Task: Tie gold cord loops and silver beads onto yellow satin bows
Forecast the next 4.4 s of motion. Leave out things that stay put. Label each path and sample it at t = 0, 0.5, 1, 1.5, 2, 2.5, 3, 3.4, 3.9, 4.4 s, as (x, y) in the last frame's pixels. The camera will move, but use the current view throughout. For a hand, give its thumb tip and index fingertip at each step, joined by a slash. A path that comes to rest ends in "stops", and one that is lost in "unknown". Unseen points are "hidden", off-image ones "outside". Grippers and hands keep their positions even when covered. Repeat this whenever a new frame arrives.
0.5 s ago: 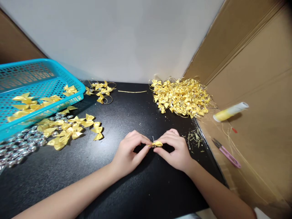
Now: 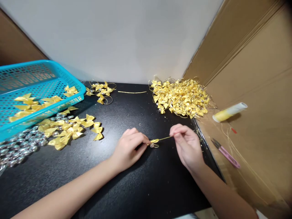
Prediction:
yellow satin bow with silver bead: (154, 142) (152, 140) (141, 134) (144, 136) (146, 138) (146, 142) (150, 142) stops
gold cord: (165, 138) (186, 129) (169, 124) (169, 124) (170, 126) (170, 127) (172, 127) stops
left hand: (147, 142)/(149, 145) (148, 139)/(149, 141) (139, 133)/(138, 133) (146, 134)/(140, 129) (146, 134)/(143, 137) (147, 137)/(145, 137) (150, 142)/(148, 138) (151, 144)/(150, 140) (152, 147)/(150, 139) (153, 149)/(151, 140)
right hand: (174, 133)/(174, 136) (244, 114)/(247, 115) (203, 112)/(205, 114) (200, 110)/(201, 114) (197, 110)/(199, 114) (202, 112)/(204, 113) (202, 115)/(204, 113) (205, 115)/(207, 113) (201, 113)/(203, 113) (200, 113)/(202, 114)

